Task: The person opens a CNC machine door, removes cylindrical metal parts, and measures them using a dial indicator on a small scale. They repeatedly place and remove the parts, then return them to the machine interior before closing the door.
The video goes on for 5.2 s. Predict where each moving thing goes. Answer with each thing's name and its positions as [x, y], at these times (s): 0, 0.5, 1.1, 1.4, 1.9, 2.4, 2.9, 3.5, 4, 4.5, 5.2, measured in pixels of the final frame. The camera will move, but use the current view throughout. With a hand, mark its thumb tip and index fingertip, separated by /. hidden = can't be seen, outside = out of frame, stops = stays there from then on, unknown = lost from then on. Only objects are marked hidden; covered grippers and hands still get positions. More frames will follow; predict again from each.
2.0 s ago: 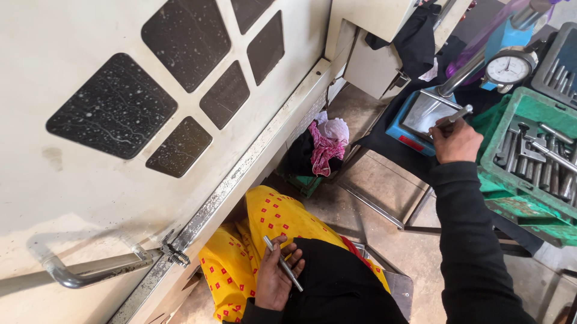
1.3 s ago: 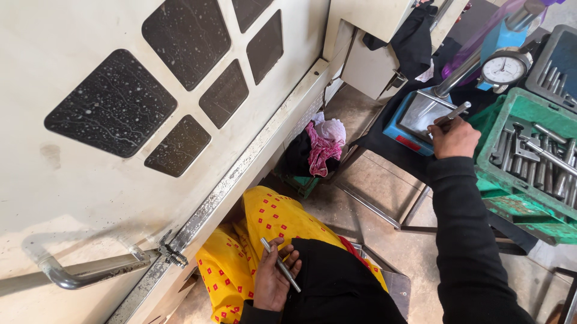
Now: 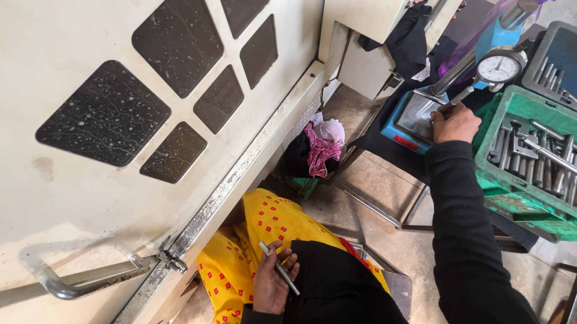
steel rod: [457, 100] [455, 100] [398, 142] [397, 137] [439, 118] [449, 111] [449, 117] [452, 111] [459, 103] [460, 100] [462, 98]
right hand: [426, 105]/[438, 102] [427, 104]/[439, 102] [403, 142]/[411, 139] [390, 134]/[401, 130] [428, 114]/[434, 113] [426, 120]/[440, 116] [422, 122]/[434, 122] [423, 116]/[436, 117] [426, 109]/[442, 110] [430, 106]/[443, 108] [434, 105]/[446, 105]

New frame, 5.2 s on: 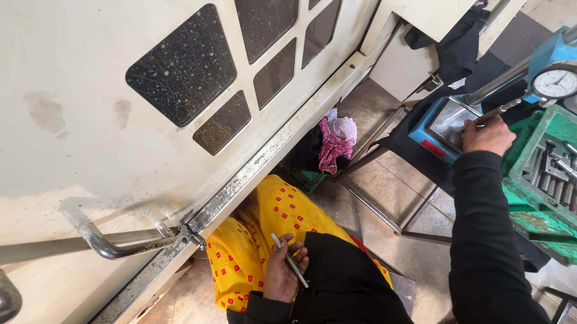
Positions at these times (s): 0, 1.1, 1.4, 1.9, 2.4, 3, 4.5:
steel rod: [496, 112] [484, 122] [490, 116] [496, 111] [494, 110] [439, 144] [443, 185]
steel rod: [289, 260] [288, 260] [289, 260] [288, 260] [288, 259] [289, 257] [451, 185]
right hand: [465, 116]/[477, 118] [453, 124]/[462, 130] [458, 118]/[469, 123] [461, 112]/[472, 120] [461, 113]/[470, 118] [419, 141]/[425, 139] [428, 190]/[424, 182]

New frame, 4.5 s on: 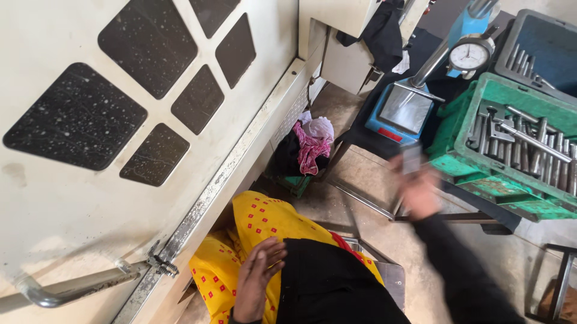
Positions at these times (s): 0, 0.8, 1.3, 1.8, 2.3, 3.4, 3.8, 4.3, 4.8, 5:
steel rod: [408, 166] [518, 120] [507, 108] [470, 159] [267, 251] [258, 275] [258, 278] [266, 268] [258, 279] [258, 280]
steel rod: [416, 164] [524, 118] [513, 106] [477, 157] [268, 244] [267, 255] [266, 258] [267, 261] [263, 265] [264, 264]
flat metal snap gauge: [496, 113] [496, 113] [493, 113] [436, 160] [263, 277] [254, 279] [253, 282] [251, 281] [255, 287] [255, 286]
left hand: [261, 251]/[275, 240] [251, 256]/[263, 247] [252, 257]/[265, 248] [261, 252]/[271, 242] [252, 263]/[264, 262] [239, 269]/[253, 263] [239, 270]/[253, 265] [235, 272]/[250, 264] [239, 272]/[253, 266] [240, 270]/[255, 266]
right hand: [396, 173]/[391, 166] [503, 120]/[519, 121] [485, 104]/[510, 113] [447, 170]/[454, 165] [271, 266]/[270, 262] [267, 276]/[269, 270] [265, 276]/[268, 273] [258, 286]/[263, 270] [268, 280]/[262, 271] [269, 281]/[265, 275]

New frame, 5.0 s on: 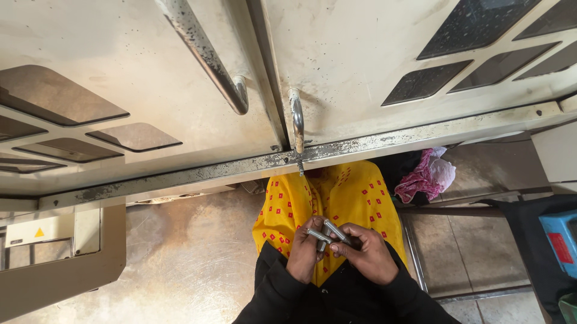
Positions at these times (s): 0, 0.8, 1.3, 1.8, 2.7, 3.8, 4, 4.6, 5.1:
steel rod: [325, 238] [323, 240] [341, 221] [335, 233] [322, 234] [333, 245] [324, 239] [333, 245] [325, 243]
steel rod: [339, 233] [337, 232] [347, 223] [346, 231] [331, 229] [338, 238] [340, 238] [339, 236] [336, 235]
right hand: [333, 248]/[332, 241] [332, 246]/[329, 240] [334, 241]/[338, 223] [341, 240]/[336, 228] [317, 247]/[325, 239] [323, 252]/[333, 243] [335, 251]/[333, 241] [322, 253]/[334, 245] [333, 250]/[331, 233]

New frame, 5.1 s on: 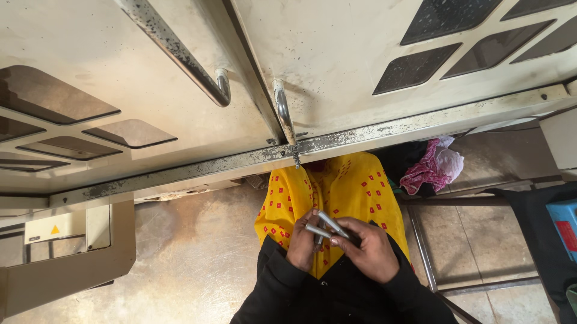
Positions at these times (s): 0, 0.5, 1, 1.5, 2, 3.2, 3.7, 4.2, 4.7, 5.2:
steel rod: [325, 234] [334, 239] [332, 224] [339, 212] [338, 232] [325, 217] [331, 219] [431, 225] outside outside
steel rod: [335, 226] [343, 227] [341, 223] [346, 212] [346, 229] [333, 216] [339, 217] [440, 227] outside outside
flat metal snap gauge: [319, 234] [326, 228] [329, 249] [313, 241] [332, 254] [319, 249] [319, 247] [319, 242] [319, 232] [313, 228]
left hand: [315, 210]/[326, 221] [318, 210]/[327, 222] [338, 230]/[342, 217] [323, 216]/[325, 200] [344, 236]/[346, 220] [332, 224]/[330, 213] [316, 211]/[328, 226] [322, 212]/[334, 207] [326, 207]/[337, 205] [319, 202]/[328, 200]
right hand: [332, 241]/[330, 224] [325, 246]/[336, 239] [338, 237]/[335, 222] [343, 221]/[336, 215] [338, 232]/[328, 218] [341, 233]/[330, 230] [348, 230]/[333, 234] [436, 243]/[424, 233] outside outside

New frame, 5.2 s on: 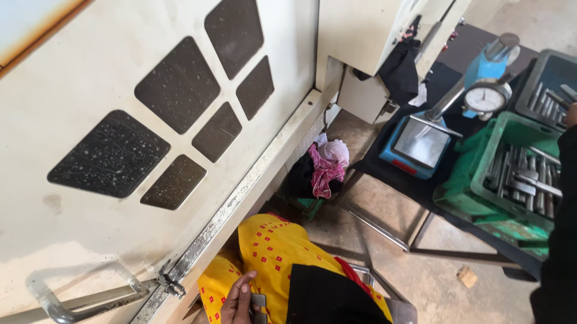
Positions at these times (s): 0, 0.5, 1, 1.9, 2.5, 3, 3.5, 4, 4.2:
steel rod: [559, 101] [541, 94] hidden hidden hidden hidden hidden hidden hidden
steel rod: [570, 94] [550, 96] hidden hidden hidden hidden hidden hidden hidden
flat metal snap gauge: [258, 308] [261, 303] [256, 306] [254, 292] [252, 293] [252, 293] [272, 280] [302, 315] [302, 301]
small bunch of steel rods: hidden hidden hidden hidden outside outside [419, 229] [290, 300] [287, 286]
left hand: [245, 281]/[253, 271] [250, 269]/[259, 260] [244, 275]/[252, 265] [241, 271]/[249, 260] [243, 269]/[250, 258] [244, 269]/[250, 257] [256, 263]/[274, 261] [308, 303]/[311, 285] [305, 293]/[306, 285]
right hand: [548, 75]/[554, 78] [535, 79]/[540, 76] [533, 82]/[538, 76] [573, 177]/[573, 179] [544, 184]/outside [575, 184]/outside [411, 235]/[414, 219] [299, 306]/[290, 281] [301, 284]/[297, 265]

